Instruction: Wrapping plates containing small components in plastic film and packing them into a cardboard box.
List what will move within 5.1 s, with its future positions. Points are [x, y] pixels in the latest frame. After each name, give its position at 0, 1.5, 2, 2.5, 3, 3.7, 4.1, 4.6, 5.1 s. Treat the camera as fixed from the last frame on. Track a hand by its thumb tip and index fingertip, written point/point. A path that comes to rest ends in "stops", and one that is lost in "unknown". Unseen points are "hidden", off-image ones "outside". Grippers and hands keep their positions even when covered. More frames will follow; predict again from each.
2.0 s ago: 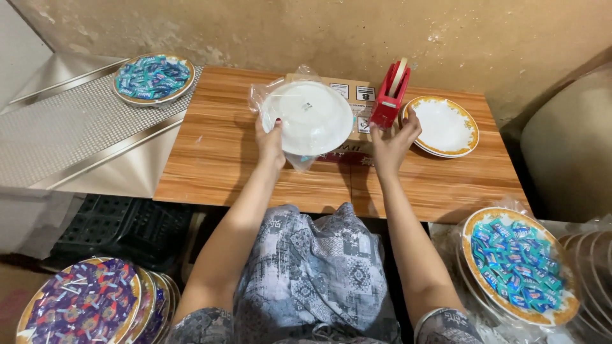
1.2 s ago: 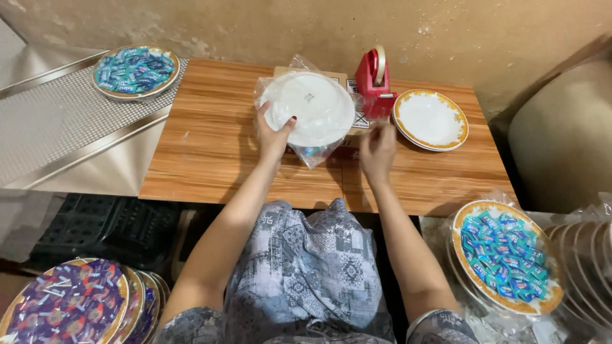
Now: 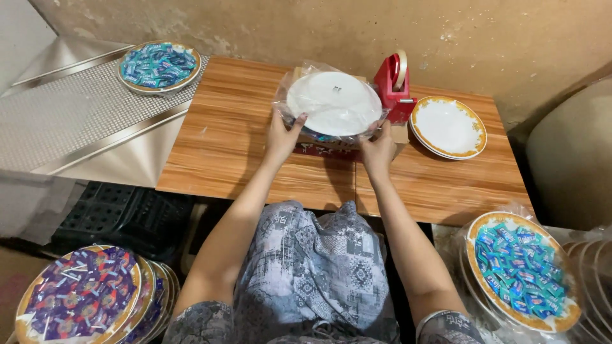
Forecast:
left hand: [308, 110]/[288, 102] [299, 123]/[298, 113] [298, 143]/[306, 135] [305, 139]/[309, 116] [300, 153]/[302, 125] [280, 126]/[287, 130] [277, 113]/[287, 118] [275, 127]/[266, 117] [277, 120]/[271, 124]
right hand: [363, 134]/[372, 128] [363, 136]/[364, 138] [350, 155]/[347, 146] [355, 133]/[351, 123] [365, 149]/[365, 136] [385, 139]/[381, 146] [393, 124]/[406, 124] [393, 141]/[403, 138] [395, 135]/[393, 134]

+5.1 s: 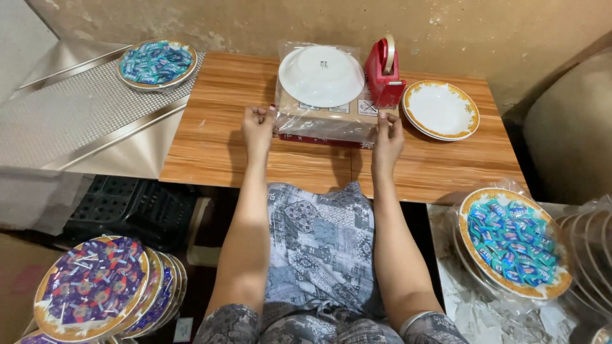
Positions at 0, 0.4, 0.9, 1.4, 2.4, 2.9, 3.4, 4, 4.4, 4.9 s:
left hand: [271, 108]/[265, 113] [266, 106]/[257, 110] [267, 106]/[250, 109] [294, 134]/[298, 113] [279, 119]/[277, 116] [277, 114]/[274, 108] [270, 115]/[268, 106] [276, 126]/[276, 120] [282, 122]/[280, 114] [276, 116]/[280, 112]
right hand: [385, 117]/[383, 117] [373, 122]/[380, 111] [376, 121]/[377, 114] [379, 123]/[380, 117] [373, 126]/[377, 130] [375, 122]/[377, 119] [376, 121]/[384, 114] [365, 128]/[369, 119] [367, 126]/[369, 122] [372, 125]/[372, 120]

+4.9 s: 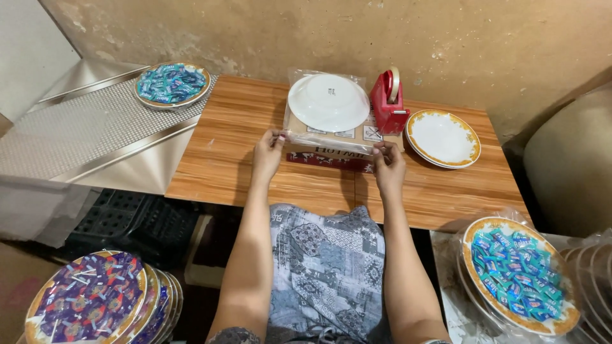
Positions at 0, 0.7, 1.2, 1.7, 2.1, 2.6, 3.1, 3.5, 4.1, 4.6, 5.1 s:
left hand: [283, 138]/[287, 135] [288, 141]/[286, 134] [287, 136]/[286, 136] [283, 137]/[282, 131] [284, 139]/[276, 136] [290, 138]/[285, 135] [293, 146]/[293, 142] [292, 140]/[291, 137] [280, 136]/[289, 134] [289, 146]/[291, 135] [285, 140]/[286, 137]
right hand: [376, 150]/[376, 145] [376, 149]/[376, 139] [386, 145]/[388, 141] [376, 148]/[377, 141] [369, 153]/[374, 143] [373, 155]/[378, 143] [373, 154]/[376, 142] [375, 151]/[379, 149] [378, 151]/[378, 146] [371, 154]/[369, 142] [378, 146]/[380, 145]

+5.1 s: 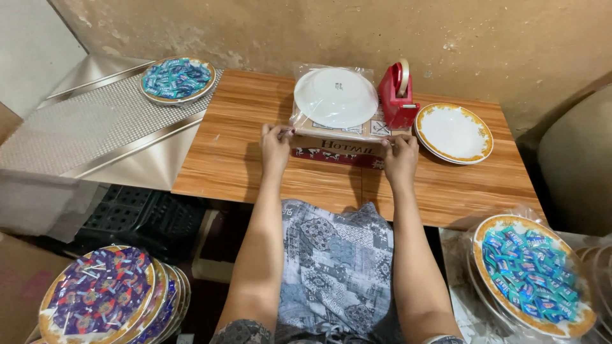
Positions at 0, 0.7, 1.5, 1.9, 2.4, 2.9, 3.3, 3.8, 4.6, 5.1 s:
left hand: [290, 136]/[291, 133] [291, 132]/[290, 131] [296, 125]/[291, 128] [297, 130]/[299, 124] [320, 124]/[326, 108] [333, 121]/[326, 106] [333, 124]/[325, 111] [333, 131]/[327, 123] [319, 140]/[325, 123] [333, 141]/[330, 132]
right hand: [385, 142]/[387, 141] [381, 139]/[387, 138] [382, 135]/[389, 140] [382, 135]/[388, 138] [382, 133]/[389, 128] [352, 122]/[357, 109] [355, 122]/[356, 116] [357, 122]/[358, 125] [346, 144]/[341, 138] [349, 146]/[345, 135]

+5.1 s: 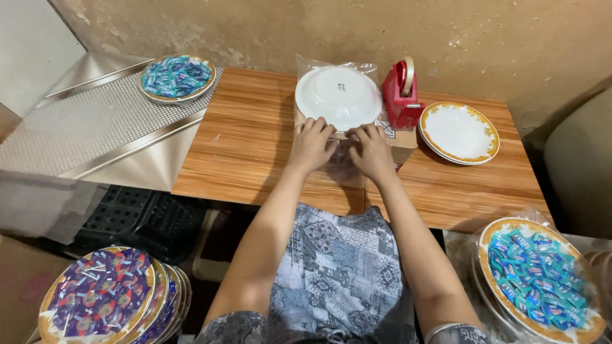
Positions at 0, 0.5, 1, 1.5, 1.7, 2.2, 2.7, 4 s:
left hand: [336, 143]/[333, 134] [310, 134]/[308, 129] [295, 139]/[307, 129] [301, 133]/[306, 120] [300, 129]/[305, 127] [303, 125]/[304, 132] [298, 134]/[298, 122] [300, 136]/[302, 126]
right hand: [353, 148]/[349, 137] [374, 141]/[371, 135] [393, 148]/[381, 136] [384, 150]/[383, 139] [393, 136]/[389, 141] [390, 134]/[387, 138] [404, 133]/[402, 130] [396, 142]/[392, 139]

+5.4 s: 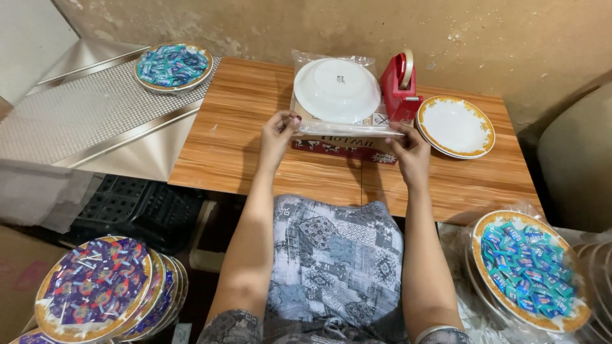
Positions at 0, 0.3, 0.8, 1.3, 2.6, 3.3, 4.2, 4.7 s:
left hand: [299, 120]/[300, 116] [311, 135]/[299, 118] [304, 134]/[299, 120] [296, 124]/[289, 124] [297, 129]/[296, 124] [299, 139]/[300, 125] [295, 131]/[296, 119] [301, 141]/[300, 129]
right hand: [383, 139]/[391, 123] [389, 135]/[392, 128] [391, 135]/[395, 136] [393, 130]/[394, 125] [390, 133]/[395, 131] [395, 139]/[392, 127] [390, 134]/[390, 130] [379, 150]/[381, 137]

